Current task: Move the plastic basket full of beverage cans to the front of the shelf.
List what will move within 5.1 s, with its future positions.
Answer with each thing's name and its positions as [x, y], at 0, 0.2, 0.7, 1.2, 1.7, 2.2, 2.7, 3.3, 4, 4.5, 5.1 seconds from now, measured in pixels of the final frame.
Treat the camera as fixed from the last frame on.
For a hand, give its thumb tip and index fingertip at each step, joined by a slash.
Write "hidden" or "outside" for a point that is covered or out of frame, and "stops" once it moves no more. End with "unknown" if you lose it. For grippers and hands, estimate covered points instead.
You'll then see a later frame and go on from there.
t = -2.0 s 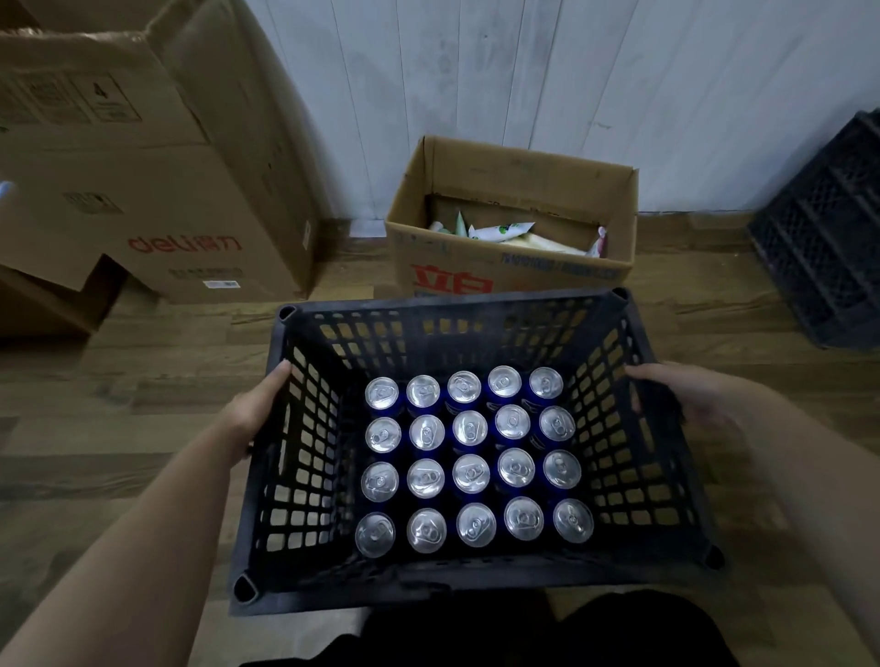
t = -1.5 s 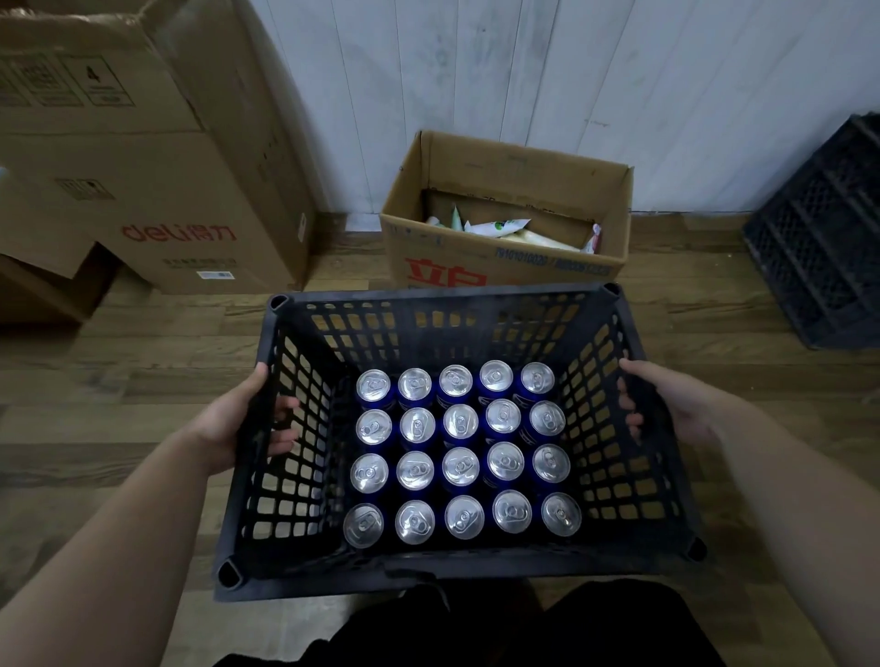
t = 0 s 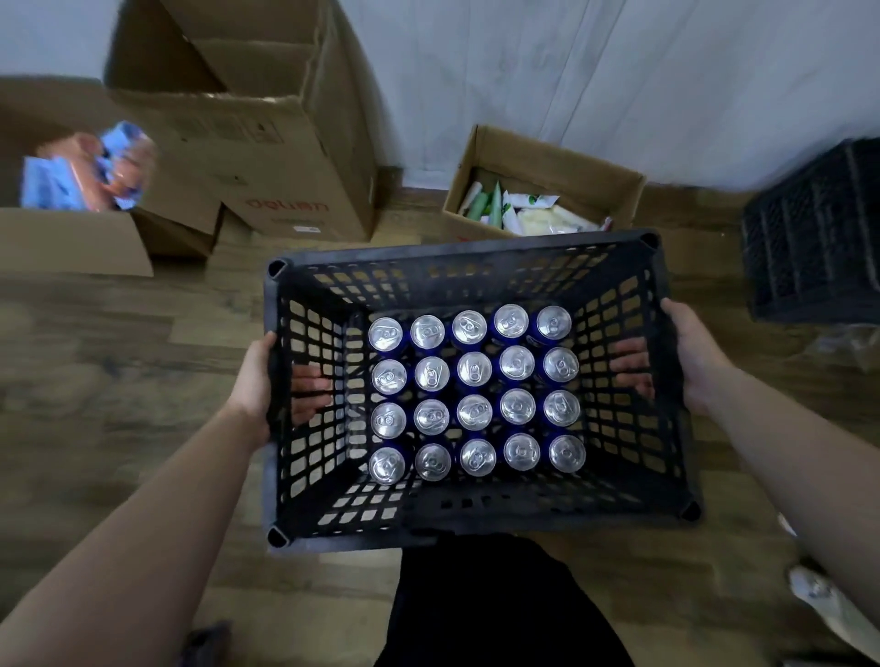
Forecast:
black plastic basket: [474, 392] [456, 400] [399, 433] [329, 639] outside outside outside hidden hidden hidden hidden
blue Pepsi can: [553, 325] [544, 312] [469, 288] [312, 429] outside outside outside hidden hidden hidden hidden
blue Pepsi can: [560, 366] [555, 359] [501, 336] [370, 449] outside outside outside outside hidden hidden hidden
left hand: [279, 335]/[326, 379] [204, 350]/[273, 397] [63, 525]/[200, 525] outside outside unknown
right hand: [659, 303]/[611, 358] [672, 274]/[619, 346] [581, 198]/[570, 294] [312, 318]/[375, 383] outside outside unknown

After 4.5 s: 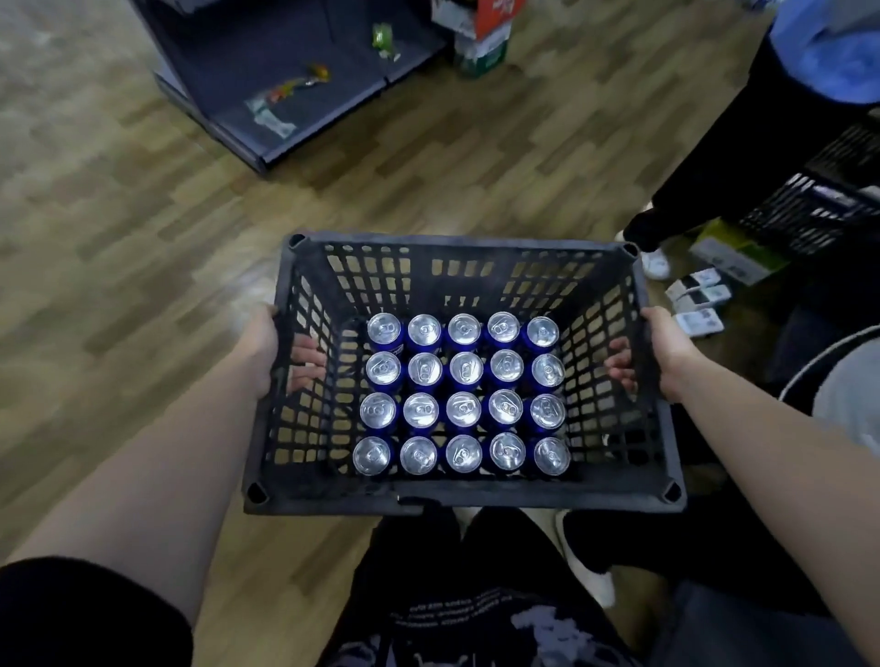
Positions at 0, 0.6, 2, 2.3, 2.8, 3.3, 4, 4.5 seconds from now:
black plastic basket: [463, 378] [504, 167] outside outside outside outside outside outside
blue Pepsi can: [542, 334] [572, 136] outside outside outside outside outside outside
blue Pepsi can: [546, 371] [572, 162] outside outside outside outside outside outside
left hand: [279, 311]/[320, 353] [379, 96]/[403, 137] outside outside outside outside outside outside
right hand: [638, 313]/[612, 352] [647, 134]/[624, 164] outside outside outside outside outside outside

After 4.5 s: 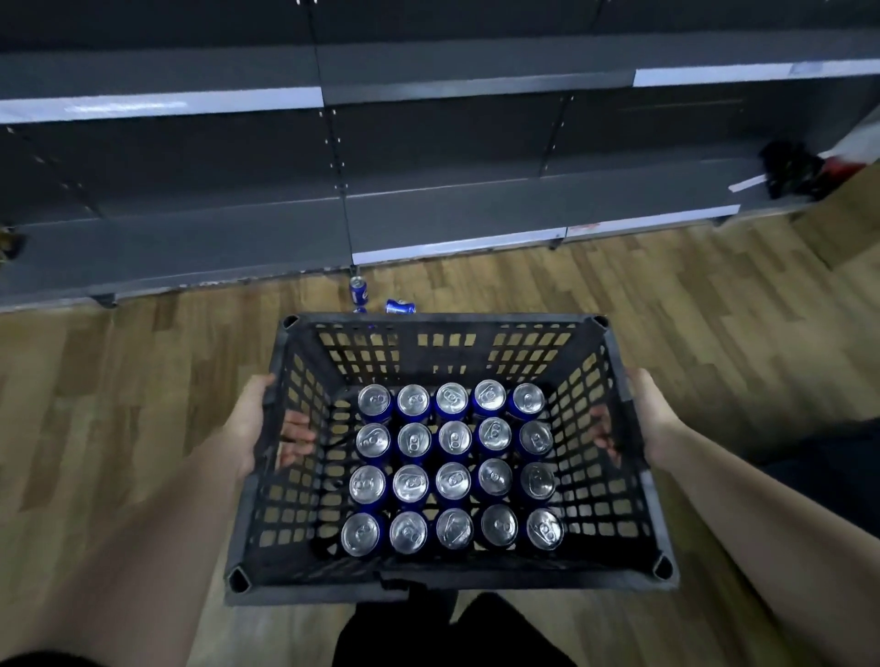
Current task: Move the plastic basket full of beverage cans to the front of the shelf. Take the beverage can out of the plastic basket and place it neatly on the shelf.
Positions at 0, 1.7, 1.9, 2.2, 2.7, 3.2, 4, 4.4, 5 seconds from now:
black plastic basket: [451, 458] [504, 215] [513, 209] [509, 231] [502, 258] [494, 265] stops
blue Pepsi can: [527, 402] [534, 206] [538, 196] [533, 219] [522, 245] [513, 252] stops
blue Pepsi can: [535, 439] [542, 233] [547, 221] [540, 241] [529, 264] [519, 269] stops
right hand: [623, 369]/[596, 415] [582, 153]/[575, 179] [585, 170]/[577, 190] [573, 200]/[566, 220] [555, 226]/[550, 246] [542, 231]/[537, 250] [547, 227]/[545, 238] [558, 215]/[556, 221] [564, 222]/[562, 221]

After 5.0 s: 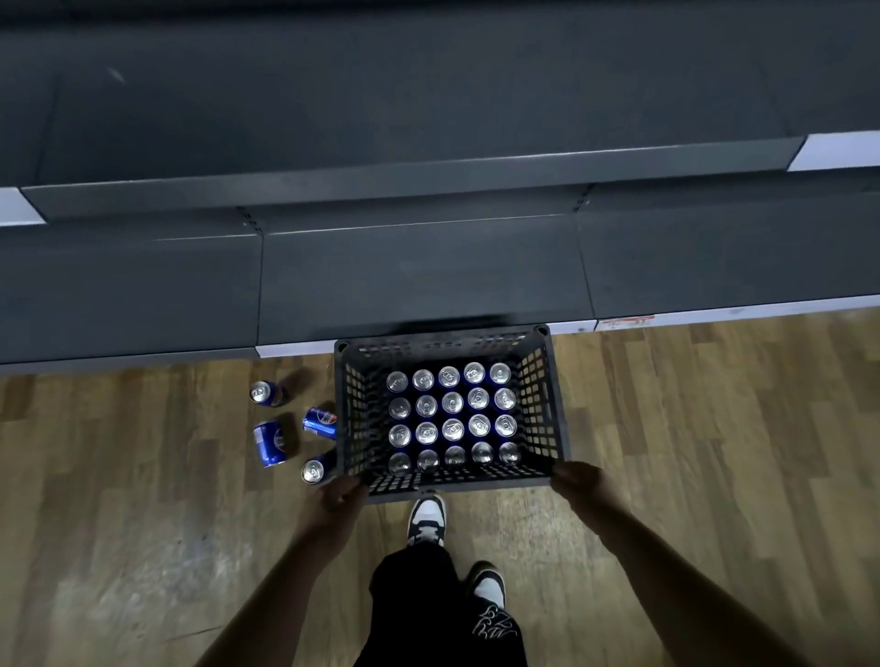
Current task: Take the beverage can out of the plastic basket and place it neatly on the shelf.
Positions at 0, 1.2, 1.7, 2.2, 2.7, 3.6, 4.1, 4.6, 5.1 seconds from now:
blue Pepsi can: [499, 374] [498, 374] [501, 370] [541, 359] [670, 299] hidden hidden hidden hidden
left hand: [365, 488]/[370, 486] [467, 396]/[455, 368] [466, 393]/[453, 364] [494, 384]/[469, 335] [529, 347]/[480, 202] unknown
right hand: [551, 486]/[546, 487] [491, 389]/[503, 358] [495, 381]/[508, 356] [531, 379]/[549, 336] [626, 325]/[665, 217] unknown

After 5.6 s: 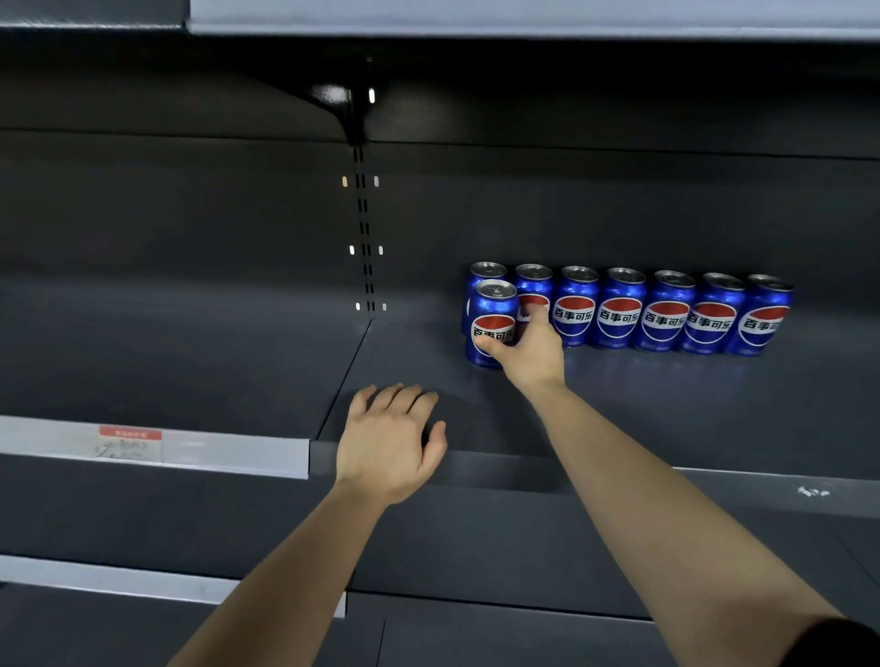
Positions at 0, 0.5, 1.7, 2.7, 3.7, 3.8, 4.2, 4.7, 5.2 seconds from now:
blue Pepsi can: outside outside outside outside outside outside outside outside [787, 483]
left hand: [432, 424]/[425, 409] [457, 445]/[451, 412] outside outside outside outside outside outside/[739, 649] [577, 477]/[556, 429]
right hand: [477, 340]/[516, 312] [553, 419]/[559, 403] outside outside outside outside outside outside [749, 476]/[768, 409]

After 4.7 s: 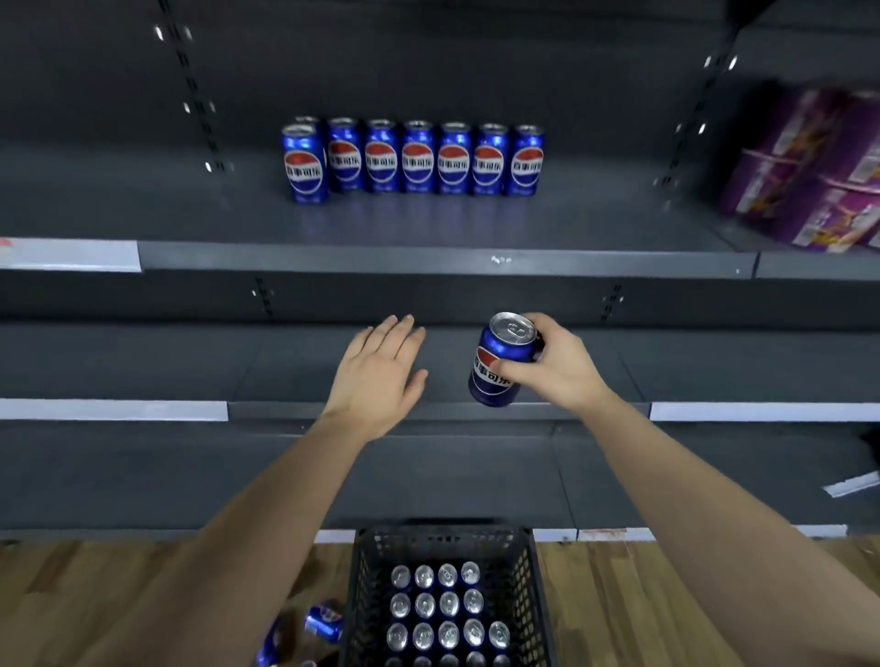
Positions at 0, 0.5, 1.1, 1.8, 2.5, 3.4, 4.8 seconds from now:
blue Pepsi can: [502, 359] [385, 195] [333, 178] [329, 170] [333, 163] [326, 160] hidden
left hand: [418, 371]/[412, 334] [321, 243]/[318, 219] [287, 230]/[285, 219] [286, 231]/[283, 228] [286, 231]/[283, 228] [288, 232]/[281, 199] [435, 584]/[426, 581]
right hand: [493, 369]/[505, 327] [388, 208]/[414, 172] [335, 183]/[365, 159] [330, 190]/[369, 154] [339, 186]/[364, 156] [392, 222]/[399, 208] [504, 598]/[507, 584]

